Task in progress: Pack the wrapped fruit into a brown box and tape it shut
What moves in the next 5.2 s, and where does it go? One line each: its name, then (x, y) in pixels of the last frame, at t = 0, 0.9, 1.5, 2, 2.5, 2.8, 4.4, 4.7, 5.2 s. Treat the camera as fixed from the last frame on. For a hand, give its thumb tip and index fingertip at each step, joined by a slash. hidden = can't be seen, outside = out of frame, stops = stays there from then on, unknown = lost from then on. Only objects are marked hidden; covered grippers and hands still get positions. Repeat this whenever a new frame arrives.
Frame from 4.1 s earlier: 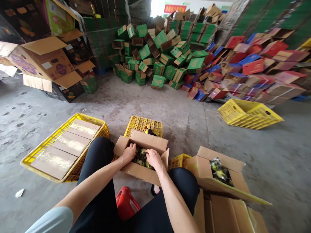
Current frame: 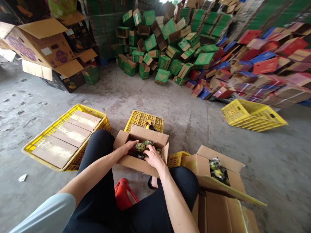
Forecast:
yellow-green fruit in black-dotted wrap: (142, 147) (150, 149) (149, 150) (149, 150) (150, 150) (150, 150) (148, 156) (149, 157) (149, 160)
yellow-green fruit in black-dotted wrap: hidden hidden hidden hidden hidden hidden (139, 154) (139, 154) (136, 138)
left hand: (142, 140)/(139, 145) (139, 151)/(140, 152) (138, 157)/(141, 155) (138, 157)/(139, 157) (139, 158)/(140, 156) (140, 154)/(139, 154) (132, 155)/(137, 146) (130, 154)/(138, 146) (136, 133)/(137, 130)
right hand: (146, 157)/(142, 155) (150, 156)/(145, 149) (151, 147)/(151, 146) (152, 143)/(154, 145) (153, 143)/(153, 144) (154, 142)/(155, 144) (149, 149)/(147, 148) (150, 148)/(148, 146) (144, 147)/(141, 145)

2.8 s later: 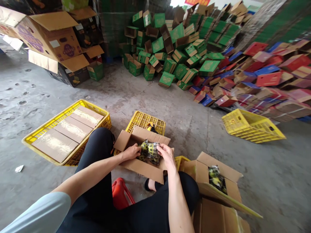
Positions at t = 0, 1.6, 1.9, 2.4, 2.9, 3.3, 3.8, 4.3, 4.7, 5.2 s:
yellow-green fruit in black-dotted wrap: (151, 152) (148, 158) (149, 159) (149, 162) hidden hidden hidden hidden hidden hidden
yellow-green fruit in black-dotted wrap: hidden (139, 155) (139, 155) (138, 139) (146, 153) (147, 148) (145, 147) (150, 148) stops
left hand: (140, 155)/(139, 155) (132, 155)/(138, 146) (130, 155)/(139, 147) (139, 134)/(139, 131) (143, 148)/(147, 147) (143, 142)/(142, 143) (142, 138)/(142, 143) (143, 147)/(141, 146) (138, 146)/(140, 145) (142, 145)/(143, 140)
right hand: (156, 145)/(156, 147) (149, 151)/(148, 150) (151, 150)/(149, 148) (145, 148)/(142, 147) (154, 151)/(151, 148) (155, 147)/(153, 147) (154, 146)/(152, 145) (158, 148)/(155, 148) (156, 147)/(154, 147) (159, 147)/(157, 148)

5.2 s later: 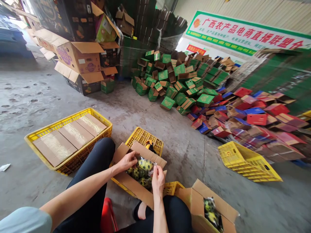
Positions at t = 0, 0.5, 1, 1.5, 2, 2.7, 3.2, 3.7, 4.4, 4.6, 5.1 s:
yellow-green fruit in black-dotted wrap: (145, 165) (147, 165) (145, 163) (142, 161) (141, 160) (143, 164) (140, 165) (143, 165) (141, 165) stops
left hand: (139, 161)/(140, 156) (138, 167)/(140, 165) (140, 160)/(138, 163) (139, 159)/(136, 159) (137, 157)/(138, 151) (140, 161)/(141, 158) (140, 160)/(138, 163) (141, 166)/(144, 162) (140, 158)/(141, 167) (140, 164)/(143, 167) (140, 172)/(142, 164)
right hand: (155, 165)/(152, 167) (157, 166)/(155, 166) (154, 164)/(151, 166) (150, 166)/(148, 164) (148, 167)/(148, 160) (151, 165)/(148, 165) (142, 169)/(146, 157) (148, 164)/(146, 161) stops

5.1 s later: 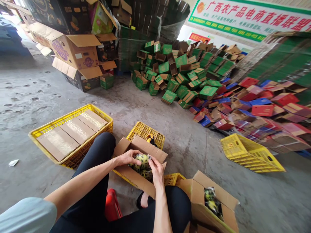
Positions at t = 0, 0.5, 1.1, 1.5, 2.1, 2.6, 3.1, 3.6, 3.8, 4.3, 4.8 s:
yellow-green fruit in black-dotted wrap: (142, 160) (142, 160) (144, 159) (142, 157) (141, 161) (132, 154) hidden hidden hidden hidden hidden
yellow-green fruit in black-dotted wrap: hidden hidden hidden hidden hidden hidden hidden hidden (138, 160) (142, 153) (143, 166)
left hand: (142, 165)/(143, 157) (142, 165)/(145, 154) (142, 157)/(143, 154) (141, 162)/(142, 153) (142, 163)/(146, 157) (132, 159)/(140, 145) (134, 164)/(128, 163) (140, 155)/(139, 152) (134, 154)/(136, 154) (136, 151)/(134, 151) (141, 158)/(142, 158)
right hand: (149, 159)/(147, 155) (144, 161)/(146, 153) (143, 165)/(147, 154) (147, 159)/(147, 154) (144, 162)/(145, 155) (145, 159)/(143, 157) (146, 158)/(144, 157) (148, 159)/(145, 157) (149, 159)/(146, 157) (148, 159)/(147, 153) (150, 166)/(146, 169)

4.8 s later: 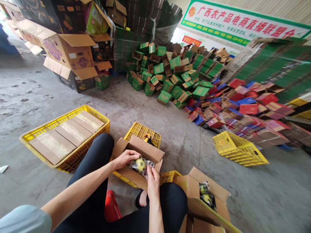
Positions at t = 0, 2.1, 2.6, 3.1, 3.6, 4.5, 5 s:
yellow-green fruit in black-dotted wrap: (141, 165) (140, 160) (141, 161) (137, 161) (135, 155) (141, 164) (140, 161)
left hand: (140, 157)/(140, 157) (140, 170)/(143, 160) (139, 161)/(143, 160) (139, 164)/(142, 160) (138, 153)/(138, 151) (139, 161)/(139, 159) (137, 153)/(139, 153)
right hand: (148, 164)/(144, 167) (146, 161)/(143, 159) (146, 162)/(145, 159) (141, 164)/(140, 159) (143, 162)/(141, 160) (149, 162)/(147, 162) (146, 162)/(146, 160)

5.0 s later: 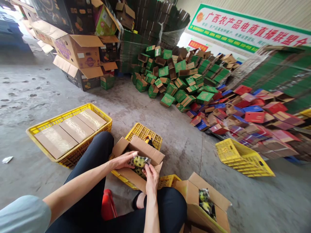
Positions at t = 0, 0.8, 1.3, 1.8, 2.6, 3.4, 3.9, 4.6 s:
yellow-green fruit in black-dotted wrap: (140, 162) (139, 160) (140, 163) (139, 164) (137, 160) (130, 145) (129, 148) hidden
left hand: (137, 153)/(140, 153) (136, 150)/(139, 154) (138, 158)/(140, 156) (138, 163)/(139, 156) (137, 156)/(138, 159) (131, 150)/(130, 137) (131, 157)/(136, 154) (139, 163)/(142, 155)
right hand: (146, 164)/(145, 162) (150, 163)/(150, 156) (146, 165)/(150, 157) (147, 162)/(144, 158) (139, 165)/(140, 161) (137, 164)/(137, 164) (141, 169)/(140, 168) (152, 163)/(151, 163)

